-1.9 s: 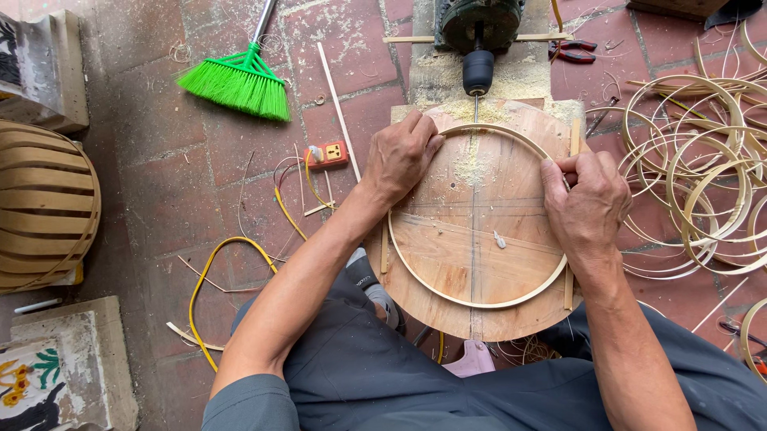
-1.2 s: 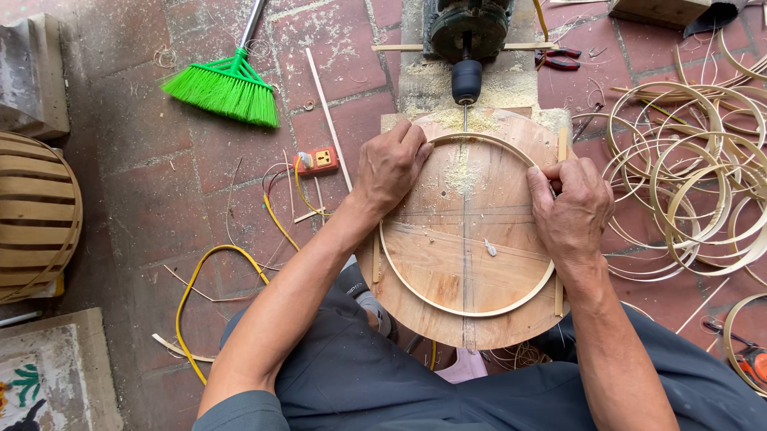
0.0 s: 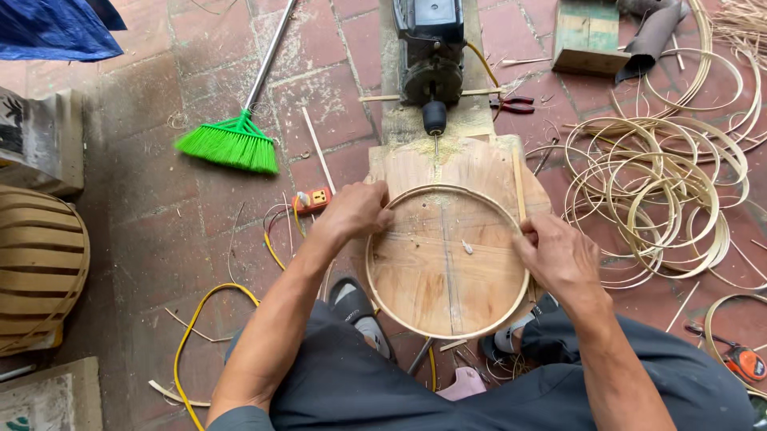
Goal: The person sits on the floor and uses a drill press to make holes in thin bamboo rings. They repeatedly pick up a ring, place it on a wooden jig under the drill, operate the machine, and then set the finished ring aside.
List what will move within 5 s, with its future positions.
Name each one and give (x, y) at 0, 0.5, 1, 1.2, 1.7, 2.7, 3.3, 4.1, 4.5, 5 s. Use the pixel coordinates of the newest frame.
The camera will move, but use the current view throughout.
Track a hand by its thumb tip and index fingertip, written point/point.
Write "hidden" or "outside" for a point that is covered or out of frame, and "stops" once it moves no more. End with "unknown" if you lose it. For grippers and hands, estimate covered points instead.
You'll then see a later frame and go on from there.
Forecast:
thin bamboo ring: (447, 262) (457, 253) (454, 241) (454, 239) (451, 239) (450, 237) (447, 237) (447, 234) (520, 191) hidden
left hand: (386, 208)/(379, 201) (420, 187)/(404, 182) (417, 182)/(400, 177) (406, 183)/(394, 181) (400, 186)/(388, 187) (397, 185)/(386, 186) (396, 186)/(386, 187) (395, 183)/(385, 184) (355, 177)/(351, 163) (298, 165)/(298, 164)
right hand: (522, 238)/(529, 234) (512, 206)/(517, 191) (500, 181)/(503, 176) (494, 178)/(499, 171) (493, 178)/(501, 175) (489, 177)/(496, 172) (486, 175)/(492, 172) (486, 171)/(492, 167) (617, 139)/(620, 137) (623, 363)/(652, 366)

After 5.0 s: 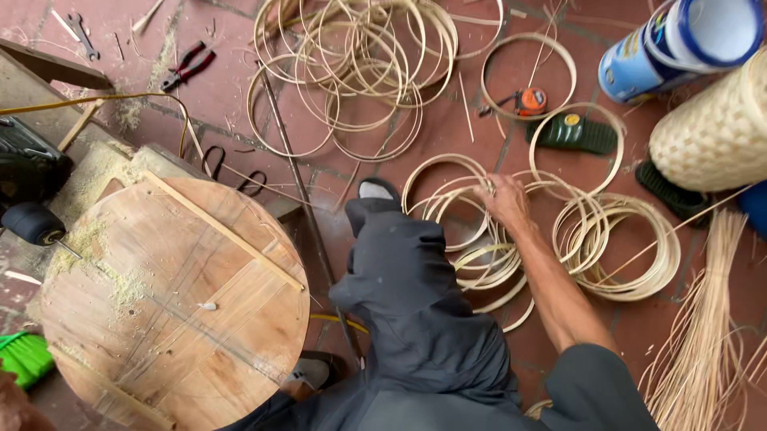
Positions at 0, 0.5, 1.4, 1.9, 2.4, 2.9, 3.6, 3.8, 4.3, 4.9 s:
thin bamboo ring: hidden (481, 231) (229, 245) (251, 247) (246, 249) (246, 252) (249, 248) (247, 246) (279, 256) (257, 235)
left hand: (41, 344)/(44, 340) outside/(2, 358) (120, 256)/(115, 235) (171, 236)/(149, 238) (151, 232)/(143, 235) (151, 231)/(140, 239) (153, 227)/(142, 235) (151, 221)/(140, 229) (187, 256)/(178, 262) (157, 264)/(151, 257)
right hand: (468, 180)/(486, 162) (468, 199)/(458, 176) (200, 163)/(177, 148) (214, 169)/(206, 159) (233, 161)/(235, 158) (227, 167)/(239, 160) (229, 163)/(242, 158) (221, 163)/(234, 156) (280, 182)/(281, 166) (240, 167)/(233, 149)

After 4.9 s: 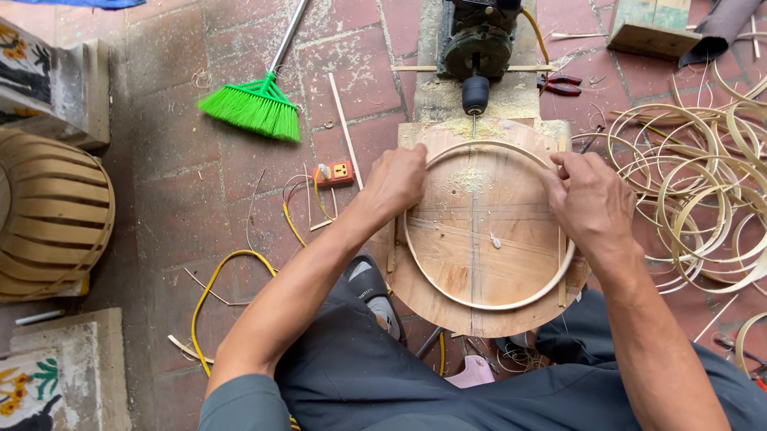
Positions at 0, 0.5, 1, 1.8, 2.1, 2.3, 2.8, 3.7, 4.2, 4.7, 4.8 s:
thin bamboo ring: (488, 224) (477, 234) (473, 233) (477, 232) (477, 233) (477, 232) (480, 234) (479, 229) (493, 257) (481, 223) (479, 222)
left hand: (412, 168)/(413, 161) (445, 160)/(430, 156) (437, 159)/(423, 156) (438, 160)/(426, 158) (437, 160)/(426, 157) (437, 161)/(425, 158) (439, 161)/(427, 159) (415, 160)/(419, 156) (478, 187)/(470, 165) (437, 154)/(430, 153) (441, 162)/(430, 155)
right hand: (546, 180)/(554, 166) (536, 180)/(540, 175) (526, 176)/(534, 178) (529, 171)/(538, 170) (527, 170)/(537, 171) (528, 169)/(539, 171) (530, 169)/(541, 170) (550, 223)/(575, 209) (544, 181)/(551, 188) (552, 179)/(553, 167) (551, 175)/(553, 168)

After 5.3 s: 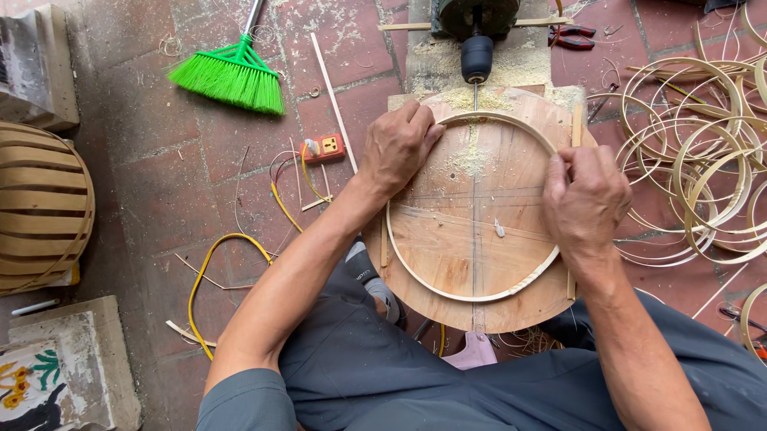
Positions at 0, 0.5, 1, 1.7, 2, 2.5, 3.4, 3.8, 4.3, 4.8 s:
thin bamboo ring: (475, 206) (475, 206) (475, 202) (475, 205) (474, 207) (476, 209) (477, 208) (477, 205) (492, 228) (493, 213)
left hand: (441, 129)/(425, 124) (438, 130)/(425, 128) (434, 126)/(419, 125) (440, 129)/(425, 127) (439, 131)/(423, 129) (440, 132)/(423, 129) (441, 131)/(426, 129) (441, 124)/(427, 126) (423, 177)/(410, 167) (453, 133)/(437, 125)
right hand: (556, 157)/(563, 158) (552, 156)/(562, 159) (555, 156)/(562, 160) (552, 153)/(563, 161) (551, 153)/(564, 161) (552, 154)/(564, 158) (551, 152)/(562, 157) (552, 150)/(562, 154) (574, 210)/(593, 200) (558, 161)/(570, 139)

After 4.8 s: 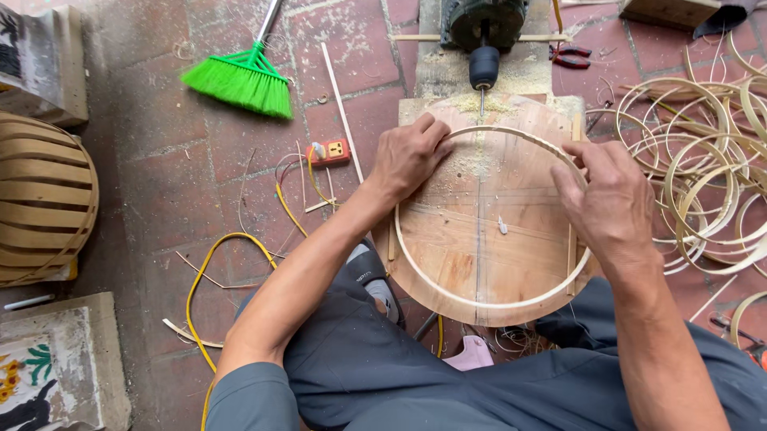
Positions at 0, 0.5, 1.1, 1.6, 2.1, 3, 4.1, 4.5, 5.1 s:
thin bamboo ring: (494, 217) (481, 217) (479, 211) (478, 211) (479, 210) (480, 211) (471, 212) (664, 174) hidden
left hand: (457, 139)/(442, 131) (453, 137)/(438, 135) (444, 135)/(430, 134) (438, 139)/(426, 138) (437, 139)/(424, 136) (436, 137)/(425, 138) (437, 132)/(423, 131) (366, 140)/(373, 125) (290, 114)/(291, 115)
right hand: (556, 168)/(568, 148) (556, 178)/(564, 185) (560, 179)/(569, 192) (553, 172)/(564, 182) (554, 168)/(564, 178) (552, 168)/(564, 180) (541, 164)/(553, 169) outside (615, 357)/(627, 357)

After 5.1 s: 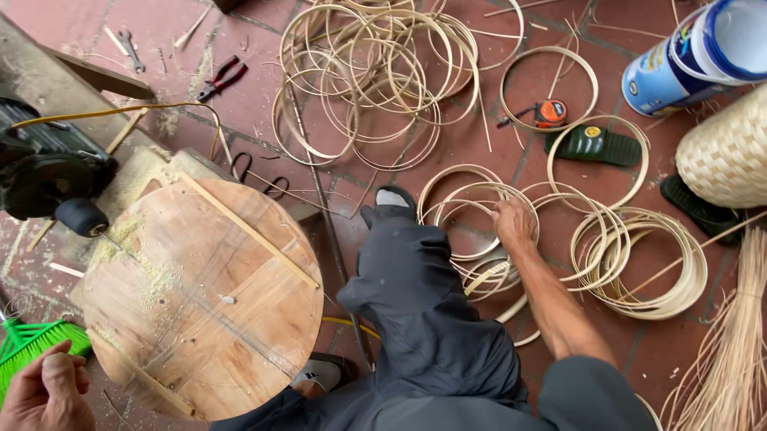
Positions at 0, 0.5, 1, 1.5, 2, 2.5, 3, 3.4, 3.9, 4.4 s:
thin bamboo ring: (485, 225) (489, 141) (278, 149) (281, 258) (264, 240) (269, 266) (288, 246) (277, 244) (270, 252) (272, 248)
left hand: (57, 359)/(67, 354) (82, 337)/(90, 329) (159, 292)/(158, 268) (205, 278)/(154, 258) (189, 280)/(154, 263) (160, 270)/(145, 256) (212, 247)/(192, 243) (196, 229)/(186, 230) (190, 235)/(175, 241) (186, 230)/(175, 239)
right hand: (484, 208)/(490, 199) (551, 121)/(556, 123) (334, 96)/(322, 79) (236, 180)/(248, 174) (246, 156)/(241, 137) (264, 197)/(242, 179) (288, 167)/(280, 153) (240, 177)/(245, 165) (230, 182)/(238, 173) (232, 174)/(243, 169)

